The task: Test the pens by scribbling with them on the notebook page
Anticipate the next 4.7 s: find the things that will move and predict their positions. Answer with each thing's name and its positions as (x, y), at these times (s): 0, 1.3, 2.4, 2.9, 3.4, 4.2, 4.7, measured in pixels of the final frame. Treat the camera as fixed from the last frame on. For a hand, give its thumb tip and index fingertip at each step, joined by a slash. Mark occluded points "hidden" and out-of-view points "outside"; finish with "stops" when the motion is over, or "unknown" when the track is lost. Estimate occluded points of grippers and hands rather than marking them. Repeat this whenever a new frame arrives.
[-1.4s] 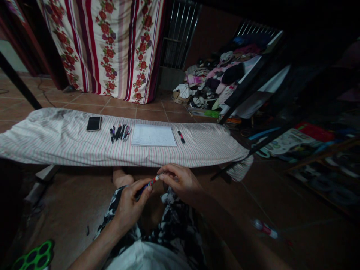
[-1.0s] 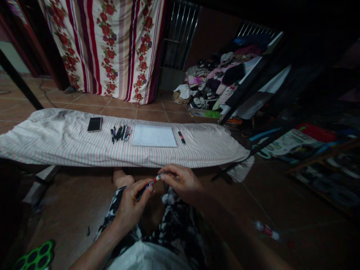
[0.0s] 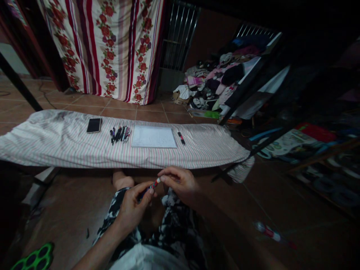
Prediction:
blue pen with red grip: (150, 187) (149, 186) (151, 187) (151, 186) (157, 185) (164, 187) (193, 164)
left hand: (154, 189)/(158, 186) (153, 188)/(157, 184) (156, 189)/(159, 185) (157, 187)/(157, 183) (159, 189)/(160, 181) (164, 183)/(166, 179) (170, 187)/(169, 187)
right hand: (161, 177)/(157, 177) (160, 178)/(156, 176) (160, 178)/(157, 175) (160, 178)/(157, 167) (165, 171)/(163, 170) (170, 181)/(162, 176) (190, 162)/(182, 161)

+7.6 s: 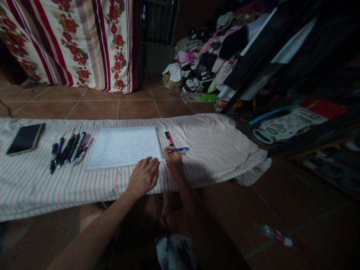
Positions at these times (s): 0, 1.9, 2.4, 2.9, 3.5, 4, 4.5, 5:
blue pen with red grip: (177, 150) hidden (185, 147) (182, 142) (172, 140) stops
left hand: (157, 172)/(161, 163) (157, 171)/(161, 163) (157, 172)/(161, 163) (157, 172)/(161, 163) (158, 172)/(161, 163) (157, 172)/(161, 163) (157, 169)/(157, 165) (112, 161)/(118, 154)

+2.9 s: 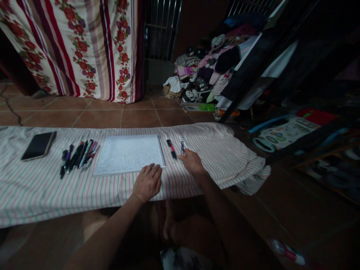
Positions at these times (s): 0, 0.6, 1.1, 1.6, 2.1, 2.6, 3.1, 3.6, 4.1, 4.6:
blue pen with red grip: (183, 149) (174, 148) stops
thick black pen: (81, 154) (81, 154) (81, 154) (81, 154) (81, 154) (81, 154) (81, 154) (78, 152) (74, 147) (111, 148)
left hand: (160, 178)/(163, 169) (160, 178)/(163, 169) (159, 178)/(163, 170) (160, 175)/(160, 172) (118, 167)/(123, 160) (73, 163)/(76, 160) (78, 161)/(79, 161) (78, 162)/(77, 162) (76, 157)/(71, 159) (110, 162)/(109, 163)
right hand: (180, 156)/(181, 154) (175, 153)/(177, 152) (171, 149)/(170, 148) (146, 164)/(143, 160) (148, 157)/(146, 157) (143, 157)/(142, 158) (142, 157)/(140, 158) (142, 157)/(141, 157) (142, 157)/(141, 158) (140, 159)/(138, 159)

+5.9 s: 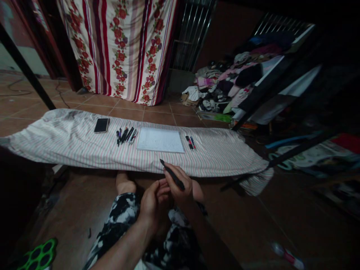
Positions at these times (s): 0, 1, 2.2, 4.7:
thick black pen: (173, 175) (145, 188) (159, 190) (163, 189)
left hand: (161, 182)/(166, 182) (150, 189)/(151, 185) (159, 194)/(159, 185) (159, 196)/(162, 184)
right hand: (167, 174)/(163, 166) (164, 190)/(158, 180) (171, 178)/(165, 174) (176, 179)/(168, 176)

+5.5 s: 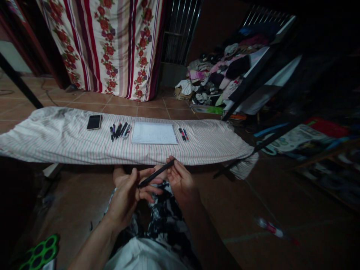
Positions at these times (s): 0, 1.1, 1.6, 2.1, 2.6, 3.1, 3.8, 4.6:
thick black pen: (156, 173) (155, 170) (153, 171) (158, 171) (161, 179) (172, 187) (167, 186) (159, 171)
left hand: (141, 169)/(155, 171) (142, 178)/(143, 172) (140, 179)/(142, 175) (152, 180)/(151, 178) (159, 186)/(162, 187) (170, 195)/(173, 198) (165, 192)/(170, 198) (159, 178)/(161, 182)
right hand: (174, 161)/(172, 159) (168, 162)/(163, 160) (168, 163)/(163, 160) (170, 160)/(165, 158) (169, 167)/(162, 165) (179, 175)/(170, 173) (174, 172)/(166, 171) (166, 161)/(161, 161)

